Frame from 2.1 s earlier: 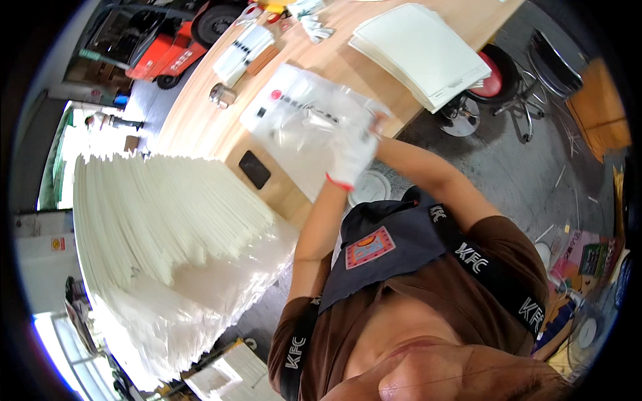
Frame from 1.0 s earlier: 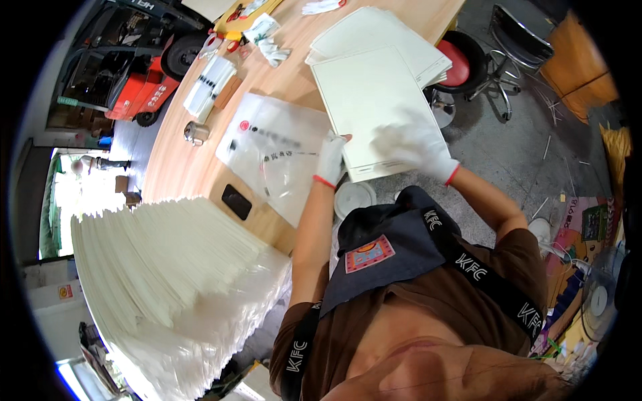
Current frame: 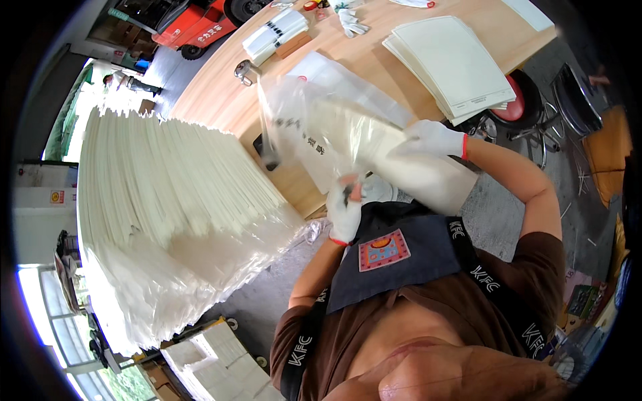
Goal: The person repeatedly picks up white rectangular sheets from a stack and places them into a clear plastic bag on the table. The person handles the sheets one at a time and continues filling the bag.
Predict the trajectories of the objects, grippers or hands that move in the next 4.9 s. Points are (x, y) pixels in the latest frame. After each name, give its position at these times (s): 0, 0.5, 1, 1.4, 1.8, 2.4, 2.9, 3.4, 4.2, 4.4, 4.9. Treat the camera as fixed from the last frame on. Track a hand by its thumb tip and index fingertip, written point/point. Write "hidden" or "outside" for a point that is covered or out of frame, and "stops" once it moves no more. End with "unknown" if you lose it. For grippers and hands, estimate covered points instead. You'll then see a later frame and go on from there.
clear printed plastic bag: (313, 135) (330, 92) (349, 134) (363, 165) (358, 149) (251, 130) (87, 229) hidden hidden hidden hidden
white rectangular sheet: (391, 152) (381, 131) (349, 147) (358, 159) (351, 138) (219, 133) (83, 221) hidden hidden hidden hidden
clear printed plastic bag: (346, 85) (346, 85) (346, 85) (346, 85) (346, 85) (346, 85) (346, 85) (346, 85) (337, 103) (340, 104) (339, 112)
left hand: (368, 191)/(367, 173) (367, 131)/(372, 121) (386, 181)/(386, 173) (356, 241)/(351, 246) (347, 242)/(343, 240) (258, 226)/(247, 212) (104, 315)/(102, 317) (361, 188)/(358, 181) (320, 90)/(318, 86) (314, 80)/(311, 74) (330, 99)/(328, 93)
right hand: (402, 150)/(400, 144) (375, 127)/(383, 124) (406, 148)/(407, 133) (435, 206)/(442, 205) (445, 198)/(454, 199) (349, 131)/(335, 128) (83, 214)/(107, 218) (389, 86)/(384, 98) (362, 121)/(368, 126) (366, 109)/(371, 118) (390, 120)/(399, 113)

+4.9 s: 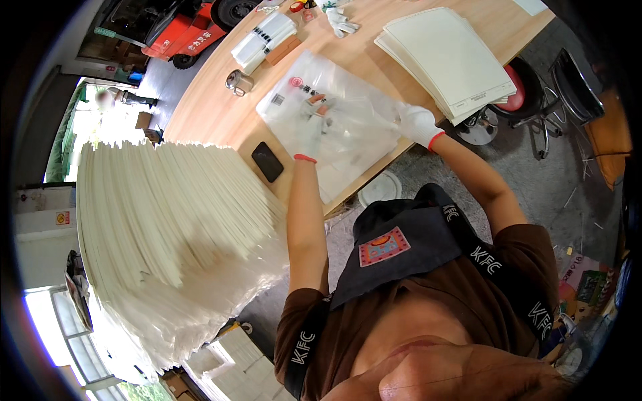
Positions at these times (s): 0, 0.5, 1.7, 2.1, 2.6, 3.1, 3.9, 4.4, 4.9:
clear printed plastic bag: (336, 118) (340, 113) (384, 141) (341, 130) (344, 126) (343, 134) (352, 152) (296, 173) (60, 261)
white rectangular sheet: (448, 60) (448, 60) (447, 119) (404, 131) (397, 145) (368, 153) (356, 141) (307, 144) (53, 265)
left hand: (325, 106)/(322, 99) (384, 129)/(384, 119) (432, 159)/(429, 128) (343, 116)/(338, 90) (402, 148)/(413, 135) (389, 181)/(390, 172) (360, 239)/(357, 239) (322, 189)/(316, 198) (76, 365)/(73, 355)
right hand: (389, 121)/(398, 113) (373, 145)/(365, 139) (445, 137)/(445, 135) (445, 153)/(448, 147) (402, 151)/(400, 140) (412, 139)/(415, 128) (452, 198)/(454, 195) (381, 162)/(370, 165) (66, 228)/(90, 231)

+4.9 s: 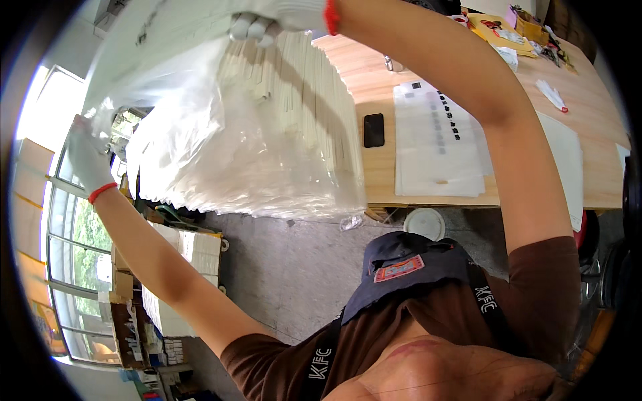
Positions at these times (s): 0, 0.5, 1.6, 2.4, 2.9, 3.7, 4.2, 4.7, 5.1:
clear printed plastic bag: (441, 135) (441, 135) (471, 132) (479, 140) (478, 146) (480, 138) (449, 135) (472, 139) (457, 159)
white rectangular sheet: (562, 160) (562, 160) (562, 160) (568, 165) (554, 191) (519, 183) (480, 180) (477, 166) (462, 171)
left hand: (80, 128)/(85, 122) (324, 229)/(323, 223) (449, 112)/(449, 108) (482, 173)/(486, 171) (492, 186)/(494, 185) (464, 152)/(475, 139) (447, 192)/(459, 186) (490, 193)/(506, 188) (449, 215)/(455, 207)
right hand: (221, 18)/(235, 40) (427, 93)/(426, 116) (468, 174)/(471, 181) (529, 210)/(534, 197) (509, 225)/(520, 215) (502, 230)/(507, 227) (477, 206)/(470, 204) (468, 190)/(474, 184) (484, 206)/(491, 195)

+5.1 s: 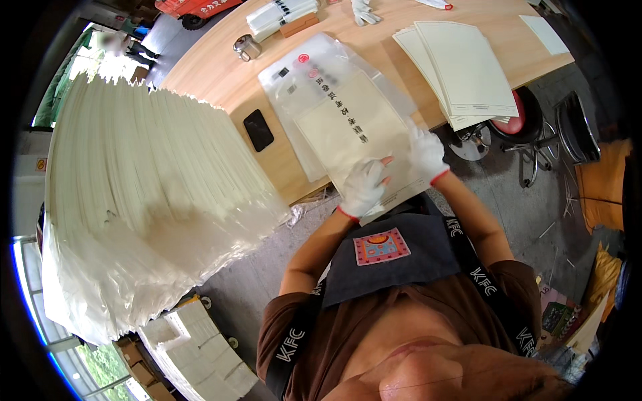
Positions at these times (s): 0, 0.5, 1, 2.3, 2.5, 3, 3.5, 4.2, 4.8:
clear printed plastic bag: (349, 125) (360, 155) (355, 140) hidden hidden hidden hidden hidden hidden
white rectangular sheet: (359, 142) (357, 150) (353, 130) hidden hidden hidden hidden hidden hidden
clear printed plastic bag: (306, 78) (306, 78) (306, 78) (306, 78) (306, 78) (351, 88) (359, 89) (375, 93) (350, 104)
white rectangular sheet: (463, 68) (463, 68) (463, 68) (463, 68) (463, 68) (463, 68) (463, 68) (476, 71) (440, 121)
left hand: (375, 171)/(377, 161) (342, 232)/(340, 235) (328, 208)/(329, 212) (281, 248)/(276, 242) (355, 169)/(350, 161) (368, 113)/(366, 115) (339, 83)/(340, 78) (378, 120)/(381, 117) (403, 123)/(405, 119)
right hand: (407, 143)/(409, 129) (428, 211)/(435, 210) (422, 161)/(423, 164) (305, 50)/(310, 78) (414, 87)/(406, 100) (399, 127)/(394, 136) (372, 114)/(374, 111) (454, 119)/(455, 101) (467, 143)/(465, 133)

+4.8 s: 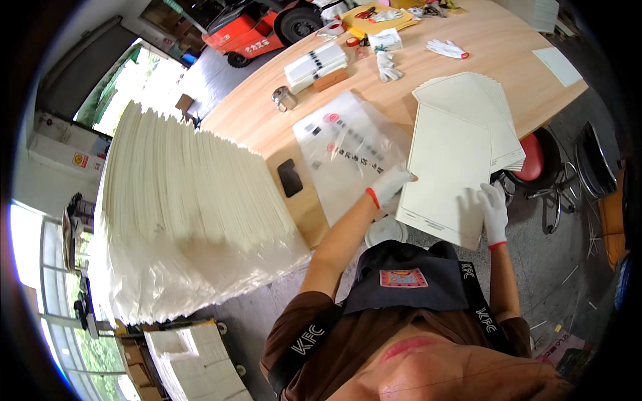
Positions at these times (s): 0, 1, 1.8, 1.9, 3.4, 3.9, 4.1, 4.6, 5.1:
clear printed plastic bag: (356, 165) (327, 179) (357, 169) (356, 169) (191, 176) (117, 209) hidden hidden hidden
white rectangular sheet: (446, 175) (414, 191) (371, 189) (369, 194) (195, 153) (115, 201) hidden hidden hidden
clear printed plastic bag: (341, 125) (341, 125) (341, 125) (341, 125) (341, 125) (341, 125) (341, 125) (366, 148) (374, 142)
left hand: (416, 178)/(419, 174) (390, 208)/(389, 184) (353, 218)/(352, 216) (346, 217)/(343, 218) (193, 265)/(190, 266) (119, 310)/(115, 300) (248, 299)/(248, 294) (397, 174)/(393, 173) (346, 133)/(347, 130)
right hand: (474, 194)/(474, 185) (421, 189)/(428, 187) (421, 188)/(423, 182) (422, 188)/(425, 183) (325, 142)/(312, 139) (103, 181)/(127, 183) (216, 146)/(240, 162) (438, 187)/(433, 200) (385, 160)/(390, 165)

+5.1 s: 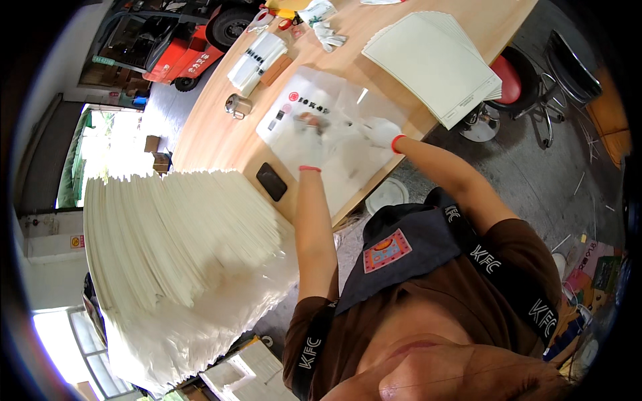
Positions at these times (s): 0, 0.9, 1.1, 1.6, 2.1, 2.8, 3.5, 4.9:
clear printed plastic bag: (336, 122) (349, 126) (348, 131) (338, 136) (344, 145) (329, 153) (337, 189) (82, 284)
white rectangular sheet: (431, 66) (437, 65) (434, 63) (424, 136) (416, 134) (366, 151) (347, 194) (80, 299)
left hand: (310, 116)/(310, 113) (373, 146)/(375, 141) (404, 134)/(405, 127) (387, 151)/(393, 150) (335, 138)/(336, 121) (410, 159)/(417, 141) (352, 241)/(350, 245) (79, 378)/(74, 365)
right hand: (360, 129)/(368, 132) (450, 132)/(443, 115) (451, 121)/(442, 110) (461, 135)/(448, 138) (436, 154)/(442, 149) (377, 163)/(376, 152) (426, 194)/(429, 189) (88, 231)/(107, 234)

